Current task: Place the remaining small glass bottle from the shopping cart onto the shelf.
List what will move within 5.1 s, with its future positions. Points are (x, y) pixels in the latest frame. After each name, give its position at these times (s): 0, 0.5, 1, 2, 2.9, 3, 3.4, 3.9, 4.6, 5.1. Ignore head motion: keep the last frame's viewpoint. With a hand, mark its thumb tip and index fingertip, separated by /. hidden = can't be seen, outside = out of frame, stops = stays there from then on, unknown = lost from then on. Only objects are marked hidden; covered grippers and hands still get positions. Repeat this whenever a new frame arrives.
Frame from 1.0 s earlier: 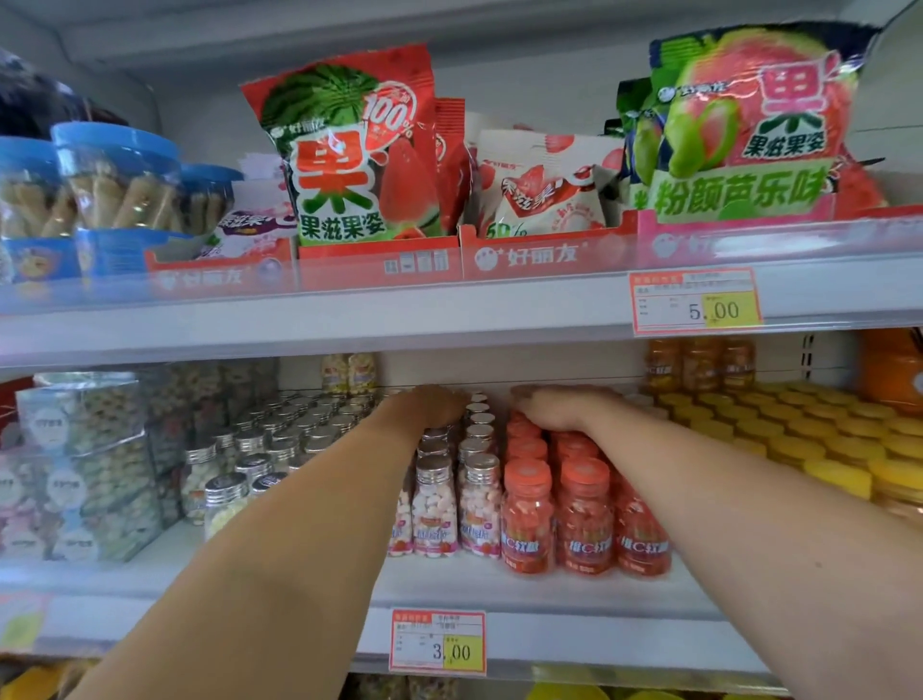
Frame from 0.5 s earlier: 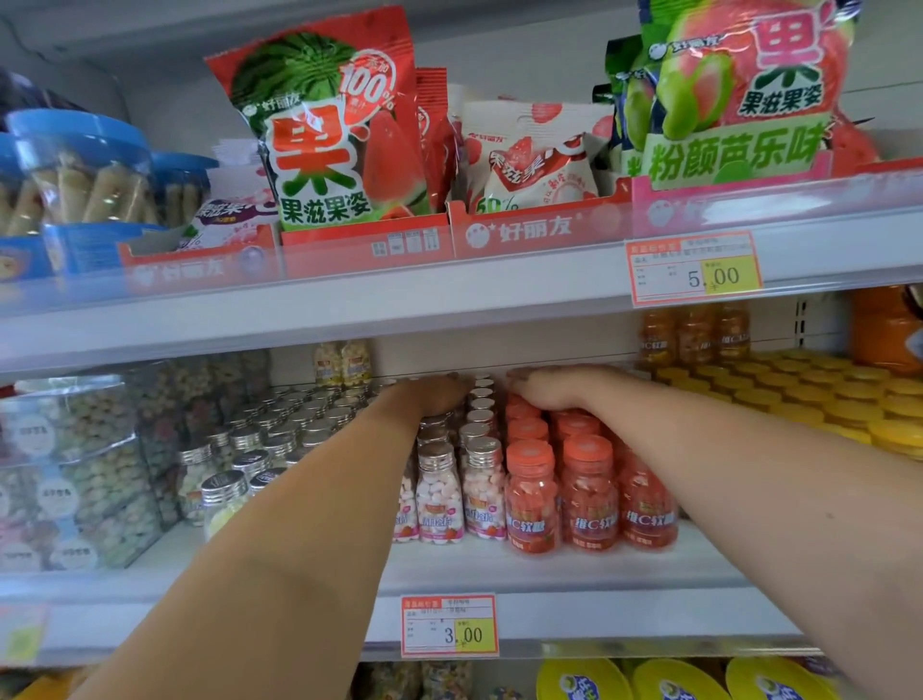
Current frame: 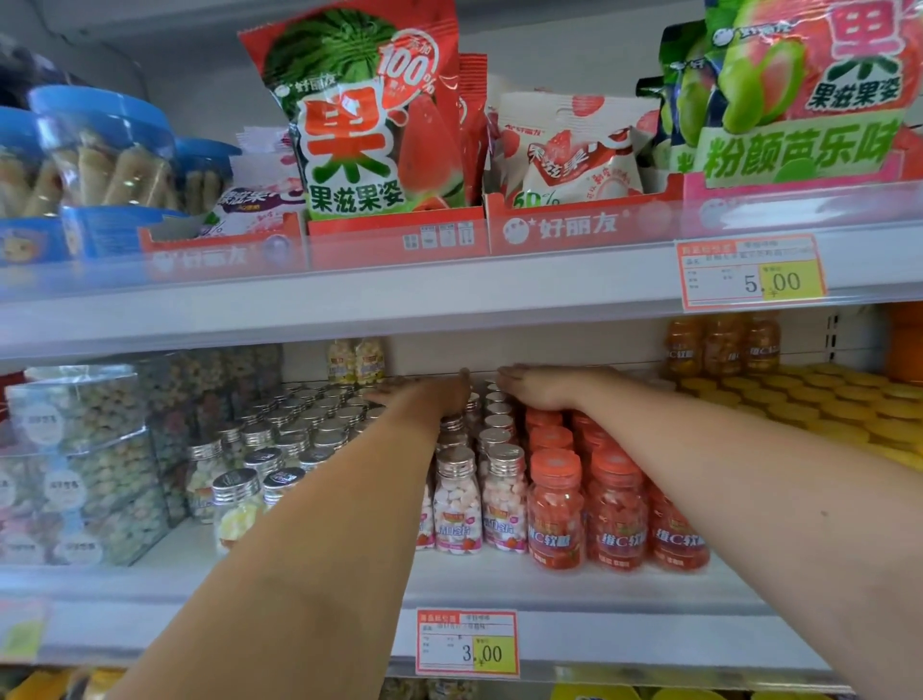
left hand: (476, 362)/(425, 382) (489, 369)/(447, 379) (424, 376)/(413, 376) (423, 385)/(410, 391) (414, 389)/(419, 387) (417, 389)/(419, 386) (422, 385)/(407, 384) (372, 422)/(357, 421) (334, 545)/(182, 526) (344, 538)/(191, 529)
right hand: (497, 379)/(501, 379) (497, 378)/(501, 406) (520, 376)/(520, 382) (445, 385)/(440, 389) (452, 388)/(444, 390) (451, 388)/(442, 390) (453, 375)/(457, 376) (484, 484)/(482, 399) (462, 560)/(428, 525) (409, 566)/(410, 547)

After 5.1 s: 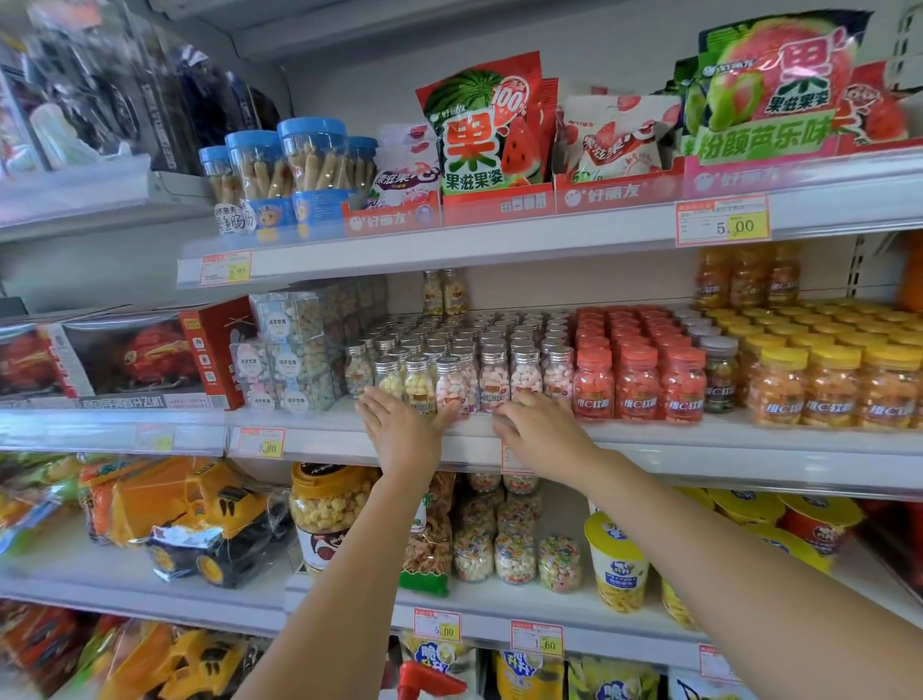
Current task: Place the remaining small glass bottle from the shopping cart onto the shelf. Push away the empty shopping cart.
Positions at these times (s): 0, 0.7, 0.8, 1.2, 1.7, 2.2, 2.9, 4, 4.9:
left hand: (456, 399)/(364, 391) (520, 360)/(528, 370) (521, 380)/(533, 391) (516, 697)/outside outside outside outside unknown
right hand: (498, 415)/(496, 410) (664, 367)/(643, 378) (736, 363)/(711, 382) (812, 694)/(841, 676) outside outside outside outside unknown

